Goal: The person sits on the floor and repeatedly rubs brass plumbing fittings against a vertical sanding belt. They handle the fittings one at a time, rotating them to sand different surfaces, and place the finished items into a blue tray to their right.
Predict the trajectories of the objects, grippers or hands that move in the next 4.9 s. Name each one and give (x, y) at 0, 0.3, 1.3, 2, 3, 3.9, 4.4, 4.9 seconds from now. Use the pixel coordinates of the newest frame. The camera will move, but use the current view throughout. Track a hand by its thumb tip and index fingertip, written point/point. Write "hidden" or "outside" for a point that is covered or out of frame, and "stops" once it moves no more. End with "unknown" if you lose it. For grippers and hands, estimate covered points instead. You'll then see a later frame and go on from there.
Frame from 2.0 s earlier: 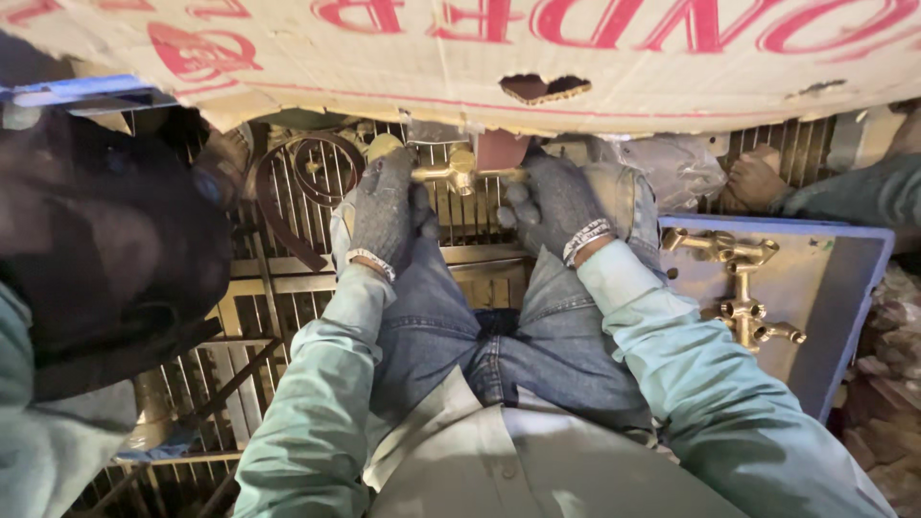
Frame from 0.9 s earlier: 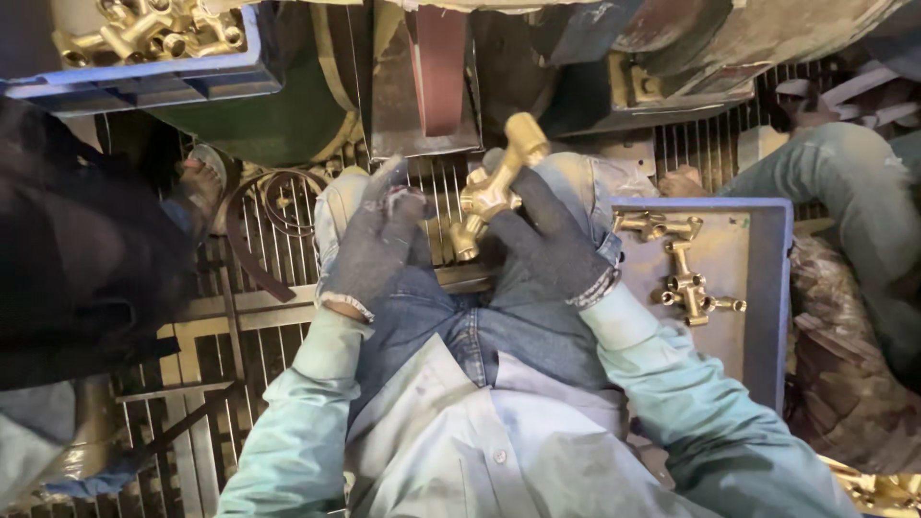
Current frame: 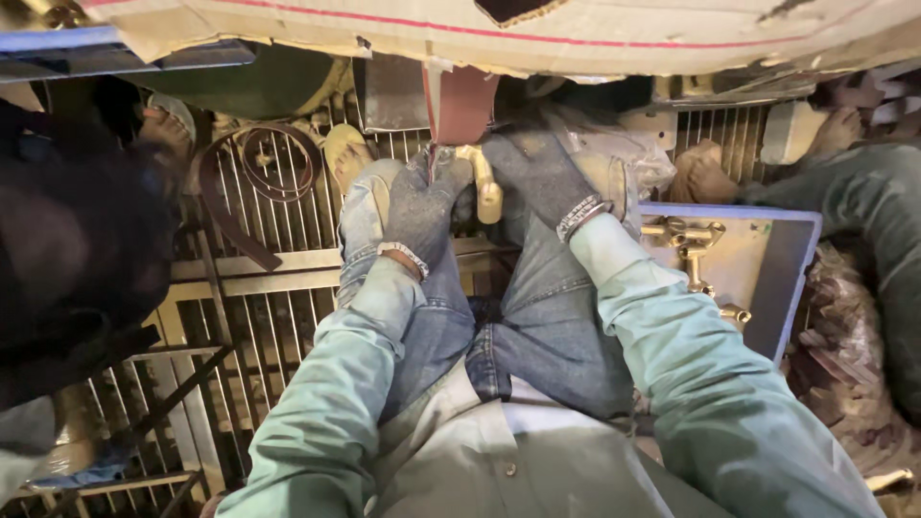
brass cross-shaped pipe fitting: (476, 173) (478, 159) (505, 232) (456, 160) (464, 160) (452, 155) (454, 178) (105, 39)
left hand: (467, 166)/(466, 167) (466, 165)/(463, 169) (430, 196)/(449, 211) (394, 126)/(406, 152) (400, 131)/(414, 151) (388, 129)/(399, 148) (382, 150)/(397, 154) (64, 80)/(121, 80)
right hand: (488, 149)/(485, 160) (490, 153)/(487, 149) (602, 209)/(548, 208) (492, 160)/(481, 164) (509, 151)/(513, 150) (486, 154)/(491, 162) (493, 200)/(493, 176) (488, 244)/(489, 215)

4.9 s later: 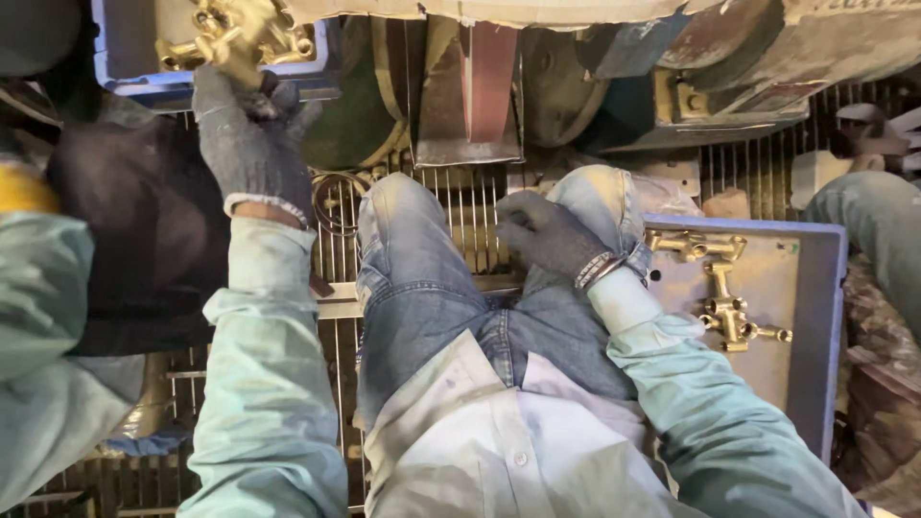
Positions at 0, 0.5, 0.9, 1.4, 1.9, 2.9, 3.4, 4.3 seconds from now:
brass cross-shaped pipe fitting: (722, 299) (722, 299) (722, 299) (716, 307) (689, 197) (504, 172) (503, 168) (521, 175)
left hand: (209, 71)/(241, 76) (468, 196)/(477, 200) (452, 186)/(468, 197) (466, 190)/(480, 201) (490, 182)/(499, 210) (460, 169)/(462, 177) (438, 148)/(457, 175) (488, 173)/(500, 174)
right hand: (502, 235)/(503, 215) (654, 206)/(663, 189) (764, 345)/(793, 346) (711, 324)/(714, 335) (678, 239)/(685, 235) (563, 157)/(542, 157) (557, 158)/(547, 166) (548, 161)/(560, 159)

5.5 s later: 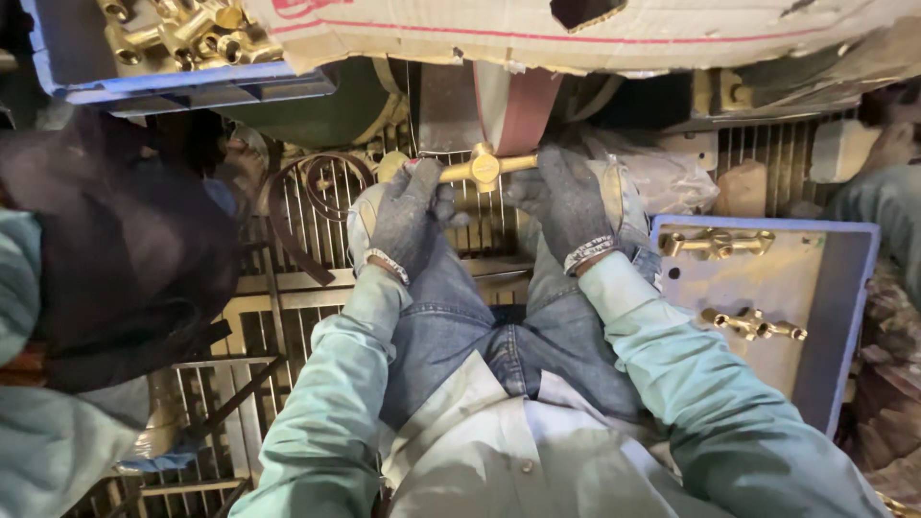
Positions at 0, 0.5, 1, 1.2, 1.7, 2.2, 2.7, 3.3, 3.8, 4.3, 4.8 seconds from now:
brass cross-shaped pipe fitting: (485, 168) (471, 170) (478, 208) (505, 195) (506, 169) (511, 163) (514, 151) (525, 153) (523, 181) (486, 168) (476, 159)
left hand: (435, 165)/(440, 173) (456, 181)/(449, 184) (431, 211)/(436, 202) (431, 169)/(455, 181) (452, 139)/(470, 155) (449, 135)/(469, 148) (440, 127)/(465, 149) (458, 135)/(465, 142) (465, 200)/(446, 162) (442, 167)/(437, 163) (425, 150)/(423, 153)
right hand: (545, 155)/(531, 157) (482, 199)/(490, 192) (538, 184)/(519, 198) (567, 192)/(557, 200) (558, 175)/(558, 174) (568, 154)/(561, 160) (566, 138)/(552, 140) (572, 145)/(570, 154) (593, 158)/(565, 151) (523, 168)/(514, 165) (517, 192)/(506, 161)

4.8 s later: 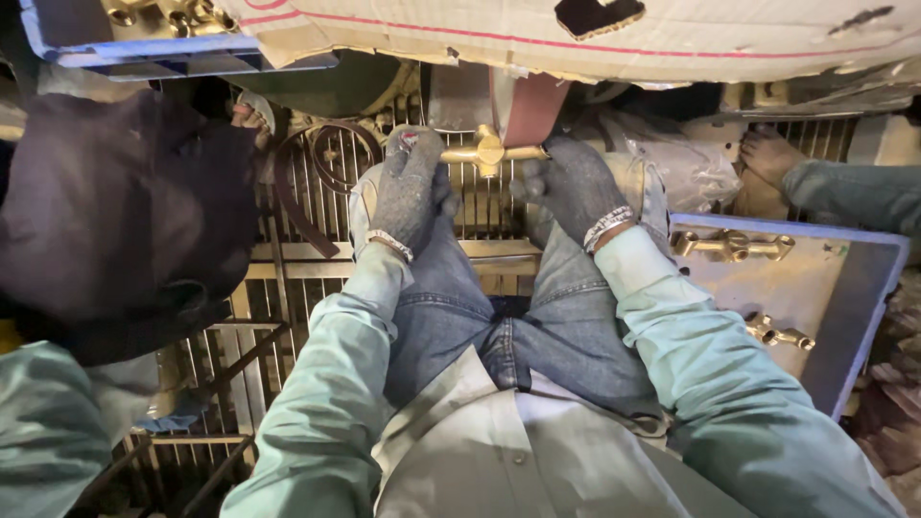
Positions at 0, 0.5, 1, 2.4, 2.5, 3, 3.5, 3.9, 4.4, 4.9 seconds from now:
brass cross-shaped pipe fitting: (488, 151) (480, 156) (488, 153) (523, 153) (519, 156) (525, 151) (535, 148) (532, 147) (575, 184) (515, 169)
left hand: (436, 139)/(433, 142) (428, 129)/(434, 159) (423, 127)/(431, 136) (493, 141)/(497, 141) (477, 128)/(491, 136) (460, 121)/(478, 134) (449, 119)/(475, 144) (457, 114)/(483, 140) (511, 214)/(483, 167) (457, 173)/(456, 157)
right hand: (528, 188)/(519, 154) (544, 188)/(540, 191) (546, 173)/(532, 151) (576, 147)/(575, 144) (571, 149)/(575, 146) (587, 139)/(574, 134) (572, 173)/(570, 154) (571, 156)/(579, 137) (669, 156)/(622, 145) (581, 131)/(554, 156)

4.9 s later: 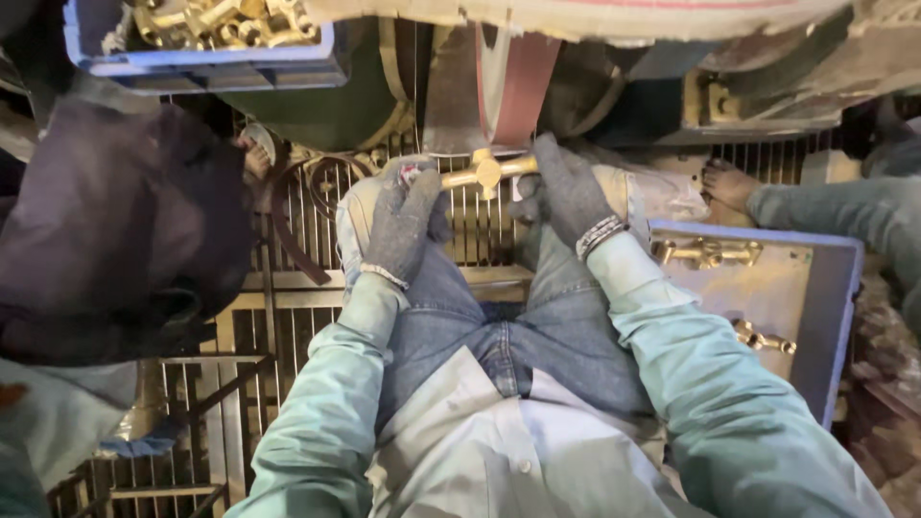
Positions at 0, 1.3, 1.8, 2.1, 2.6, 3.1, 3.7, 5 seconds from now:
brass cross-shaped pipe fitting: (488, 173) (457, 167) (462, 157) (524, 217) (520, 171) (507, 172) (510, 153) (495, 162)
left hand: (434, 174)/(432, 162) (407, 144)/(414, 160) (398, 136)/(419, 134) (444, 208)/(452, 186) (504, 188)/(505, 171) (493, 160)/(491, 152) (497, 155)/(496, 156) (435, 134)/(448, 161)
right hand: (546, 138)/(524, 163) (507, 176)/(499, 180) (519, 162)/(517, 160) (530, 264)/(553, 184) (520, 189)/(527, 142) (514, 151)/(513, 158) (514, 144)/(508, 139) (531, 148)/(531, 167)

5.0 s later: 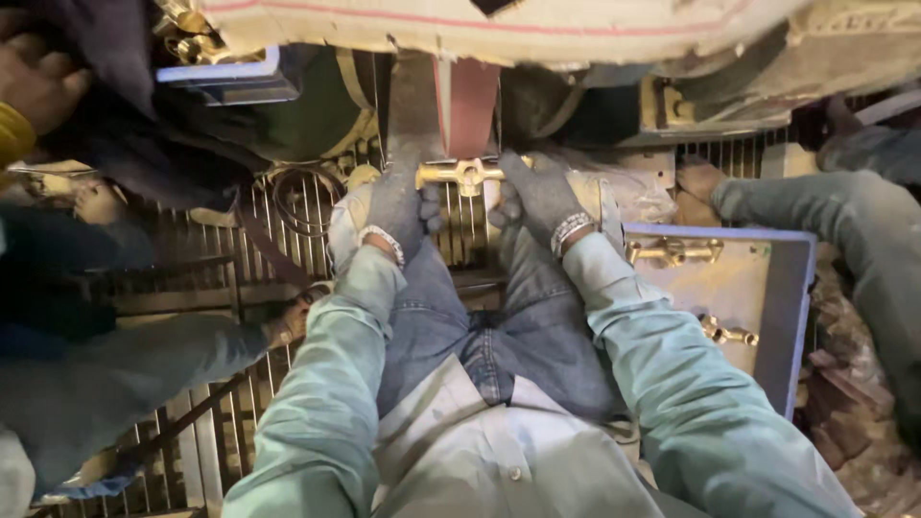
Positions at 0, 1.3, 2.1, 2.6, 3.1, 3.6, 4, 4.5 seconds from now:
brass cross-shaped pipe fitting: (469, 173) (475, 177) (465, 169) (458, 168) (458, 176) (336, 180) hidden hidden
left hand: (409, 146)/(422, 172) (417, 155)/(430, 163) (406, 143)/(414, 159) (401, 145)/(410, 164) (397, 150)/(409, 154) (260, 136)/(272, 133) (329, 158)/(330, 166) (414, 188)/(431, 200)
right hand: (505, 158)/(506, 176) (512, 168)/(512, 170) (507, 179)/(500, 175) (491, 158)/(491, 168) (494, 189)/(497, 181) (469, 281)/(471, 254) (469, 251)/(470, 238) (709, 259)/(747, 248)

